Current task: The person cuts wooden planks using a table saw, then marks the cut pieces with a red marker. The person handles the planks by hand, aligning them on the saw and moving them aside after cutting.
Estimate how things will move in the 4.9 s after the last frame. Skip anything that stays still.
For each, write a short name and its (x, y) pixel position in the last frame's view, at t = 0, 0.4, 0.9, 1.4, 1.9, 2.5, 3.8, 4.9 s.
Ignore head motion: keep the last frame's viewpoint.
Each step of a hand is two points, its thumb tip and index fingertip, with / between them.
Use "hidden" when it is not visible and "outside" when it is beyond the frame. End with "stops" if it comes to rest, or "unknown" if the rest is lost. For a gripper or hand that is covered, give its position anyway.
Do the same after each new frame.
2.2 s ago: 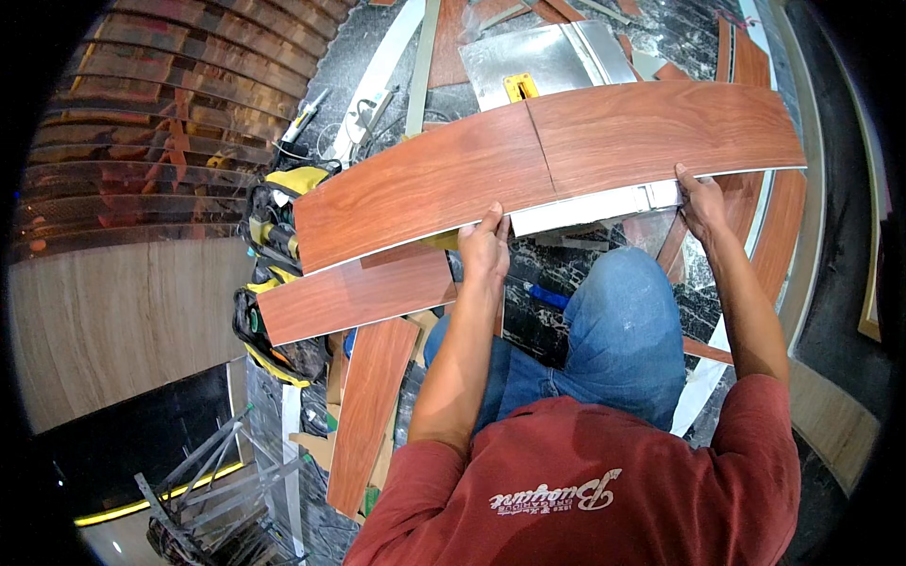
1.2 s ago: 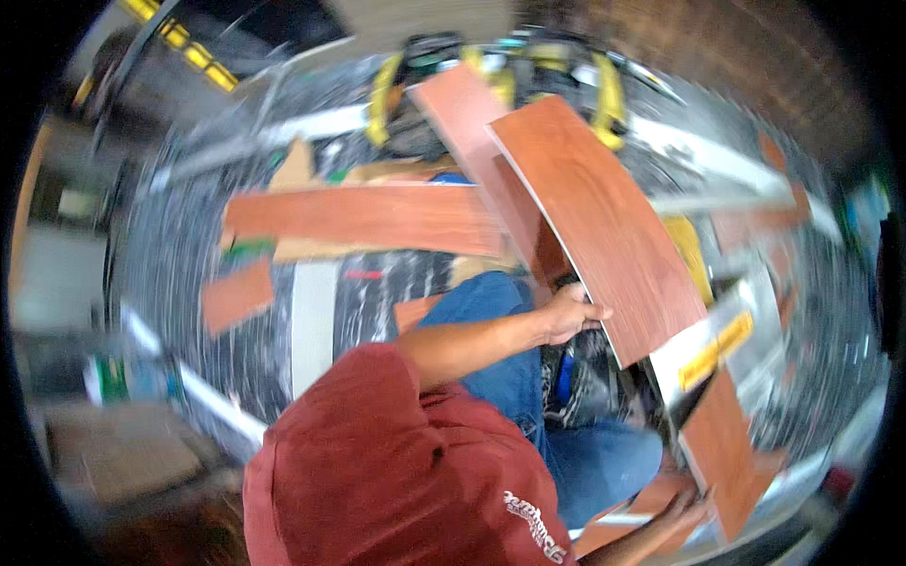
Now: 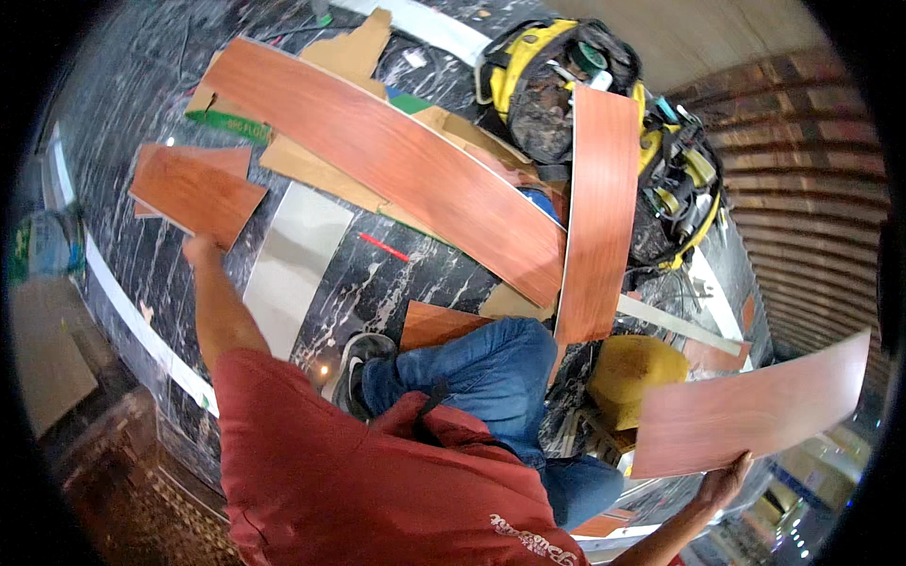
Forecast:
medium wood-grain plank: (750, 412) (683, 240) (625, 228) (599, 225) stops
long wood-grain plank: (389, 163) (393, 162) (405, 170) (329, 142) (848, 324) (710, 481) (678, 419) (677, 418)
left hand: (211, 234)/(206, 234) (347, 170)/(349, 174) (338, 143)/(351, 140) (182, 132)/(193, 120) unknown
right hand: (747, 450)/(749, 436) (701, 307)/(696, 308) (652, 278)/(656, 274) (688, 341)/(694, 331) unknown

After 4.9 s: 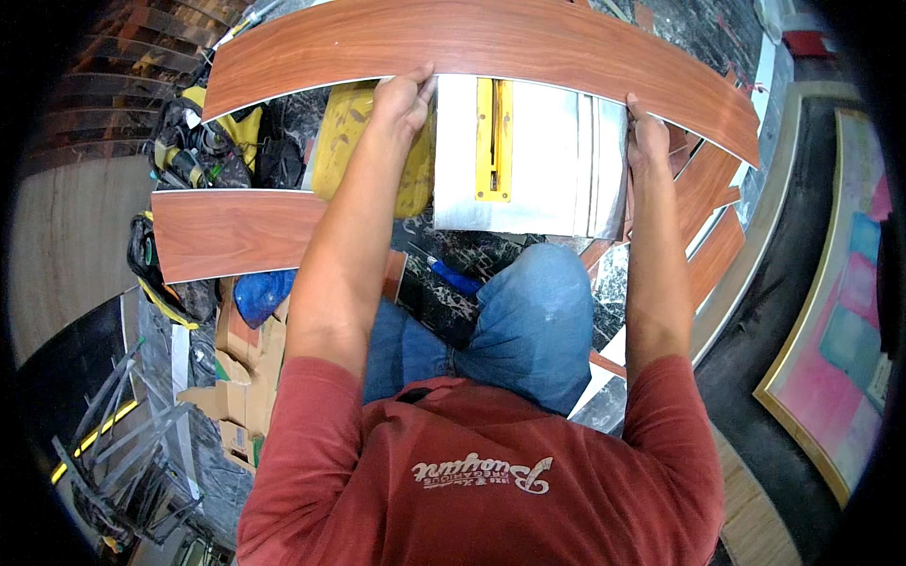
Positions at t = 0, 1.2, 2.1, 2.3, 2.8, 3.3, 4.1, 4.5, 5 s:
long wood-grain plank: (488, 38) (495, 45) (512, 55) (511, 56) (510, 62) (515, 72) (511, 83) (507, 89) (505, 97)
left hand: (430, 63)/(422, 58) (430, 72)/(418, 64) (425, 82)/(417, 73) (426, 87)/(415, 76) (425, 94)/(416, 85) (426, 106)/(414, 93) (425, 120)/(412, 107) (425, 127)/(413, 113) (425, 139)/(413, 124)
right hand: (632, 97)/(630, 93) (633, 103)/(629, 101) (632, 114)/(627, 114) (633, 116)/(628, 114) (633, 125)/(629, 121) (633, 133)/(627, 132) (632, 146)/(626, 144) (632, 154)/(625, 151) (632, 162)/(624, 160)

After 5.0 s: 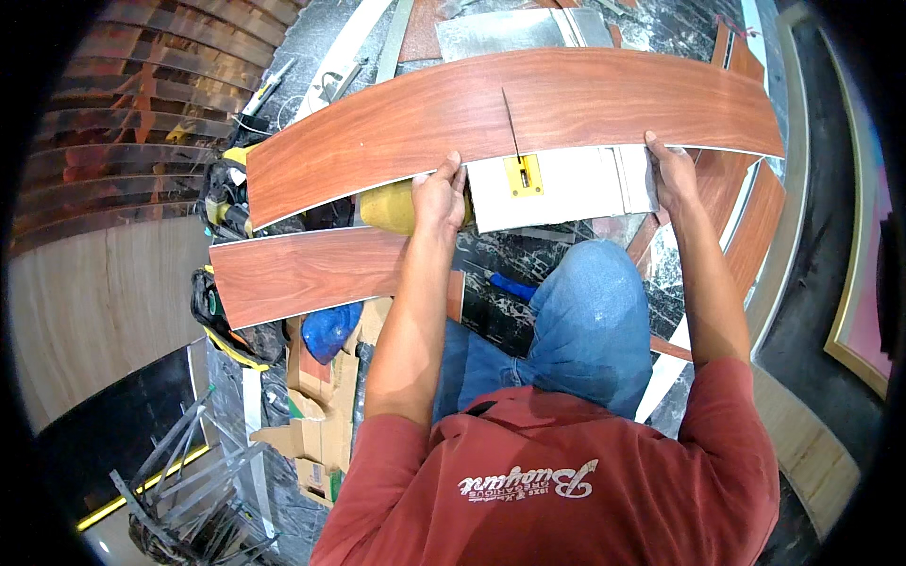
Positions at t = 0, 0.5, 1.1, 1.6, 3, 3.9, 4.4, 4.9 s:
long wood-grain plank: (517, 102) (520, 112) (530, 119) (531, 124) (638, 135) (542, 74) (412, 27) (262, 217)
short wood-grain plank offcut: hidden hidden hidden hidden (392, 179) (295, 441) (361, 501) (356, 507)
left hand: (455, 156)/(442, 145) (457, 166)/(444, 155) (459, 177)/(444, 165) (461, 185)/(447, 173) (467, 197)/(452, 181) (349, 395)/(340, 386) (387, 489)/(390, 487) (347, 466)/(348, 463)
right hand: (650, 134)/(643, 136) (651, 145)/(646, 146) (653, 155)/(649, 156) (655, 162)/(651, 167) (662, 174)/(656, 180) (744, 113)/(722, 95) outside (237, 233)/(241, 211)

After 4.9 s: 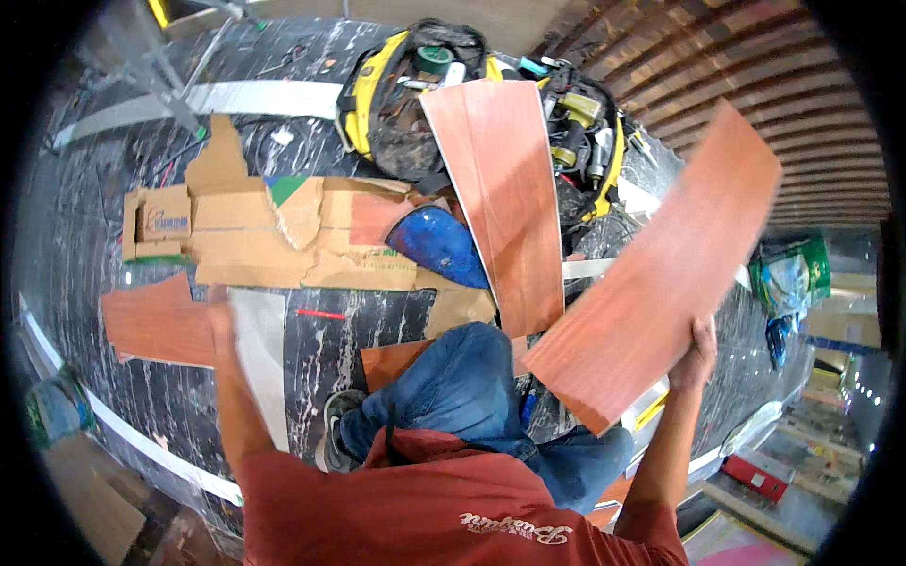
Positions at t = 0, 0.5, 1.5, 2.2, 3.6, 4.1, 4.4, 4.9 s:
long wood-grain plank: (665, 276) (519, 191) (458, 171) (532, 253) (532, 238) stops
medium orange-brown plank: hidden hidden (571, 513) (623, 543) (744, 383) (706, 348) (695, 339) (694, 341)
left hand: (226, 292)/(227, 288) (508, 215)/(503, 218) (498, 266)/(485, 259) (633, 317)/(624, 312) (673, 297)/(680, 283) (651, 274)/(650, 267) (644, 277)/(643, 270) (634, 275)/(634, 268)
right hand: (705, 318)/(699, 297) (606, 253)/(608, 240) (521, 529)/(516, 527) (596, 559)/(596, 553) (699, 362)/(693, 346) (672, 352)/(685, 344) (666, 344)/(675, 338) (669, 350)/(678, 345)

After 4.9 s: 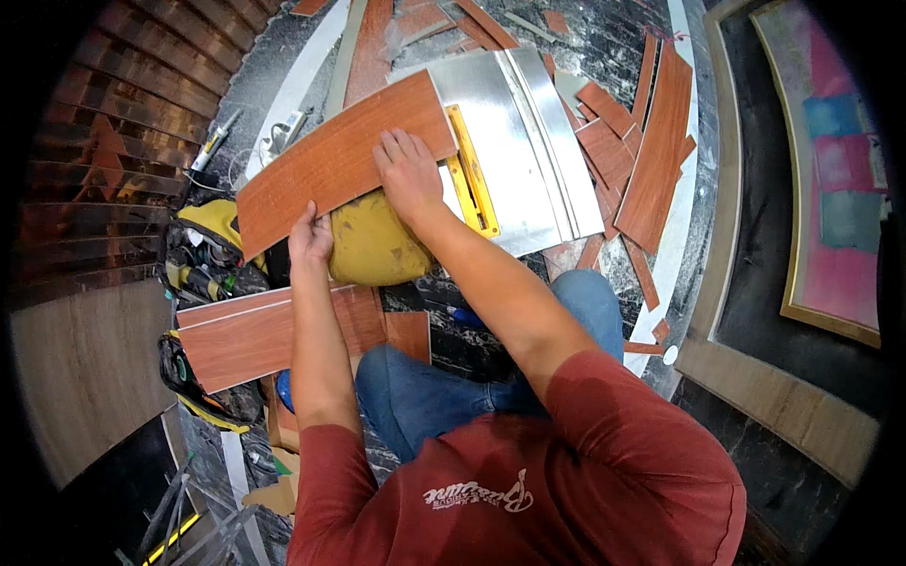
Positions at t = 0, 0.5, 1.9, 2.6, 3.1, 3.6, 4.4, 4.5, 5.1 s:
medium orange-brown plank: (344, 157) (347, 159) (349, 163) (353, 168) (355, 173) (356, 180) (362, 190) stops
left hand: (308, 203)/(305, 194) (309, 200)/(305, 194) (308, 203)/(307, 199) (311, 211)/(312, 205) (312, 216)/(312, 211) (315, 223)/(314, 217) (319, 234)/(319, 227) (319, 234)/(319, 228) (320, 241)/(321, 235)
right hand: (386, 166)/(383, 145) (389, 162)/(385, 145) (391, 167)/(387, 151) (393, 178)/(392, 160) (395, 185)/(392, 165) (397, 195)/(394, 174) (402, 207)/(399, 184) (401, 208)/(398, 184) (404, 217)/(401, 193)

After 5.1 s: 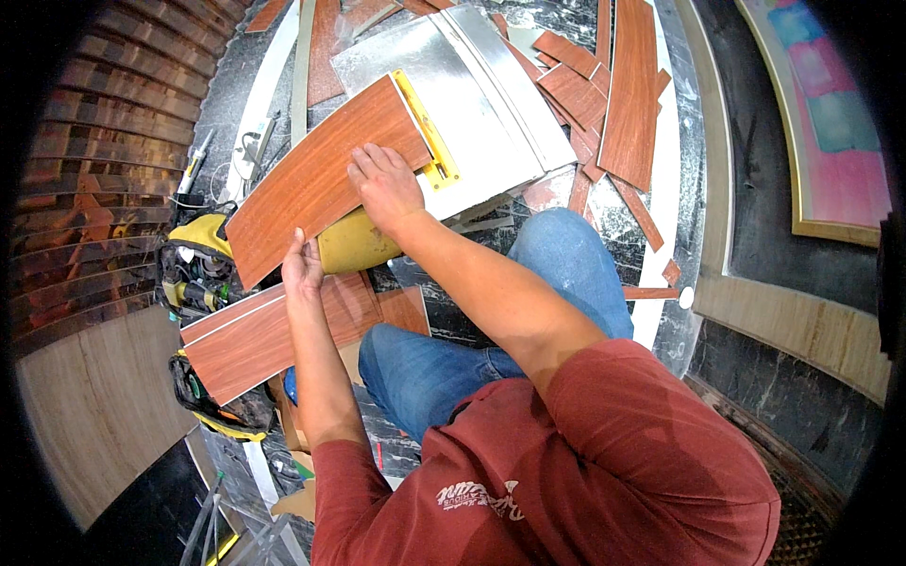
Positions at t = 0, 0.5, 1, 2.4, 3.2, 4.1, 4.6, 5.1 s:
medium orange-brown plank: (327, 177) (328, 183) (335, 186) (228, 306) (267, 364) (280, 341) (322, 278) (322, 278)
long orange-brown plank: (630, 91) (630, 91) (630, 91) (630, 91) (630, 91) (629, 95) (646, 90) (660, 76)
blue utility knife: (451, 286) (451, 286) (451, 286) (451, 286) (432, 289) (463, 274) stops
left hand: (296, 231)/(297, 226) (300, 236)/(302, 232) (302, 241)/(306, 236) (243, 362)/(239, 351) (278, 396)/(271, 388) (263, 366)/(267, 368) (423, 241)/(406, 222) (423, 244)/(399, 223)
right hand: (364, 185)/(357, 163) (367, 191)/(359, 168) (369, 198)/(361, 173) (287, 220)/(295, 211) (426, 328)/(430, 319) (638, 190)/(646, 201) (648, 165)/(649, 177) (523, 91)/(524, 105)

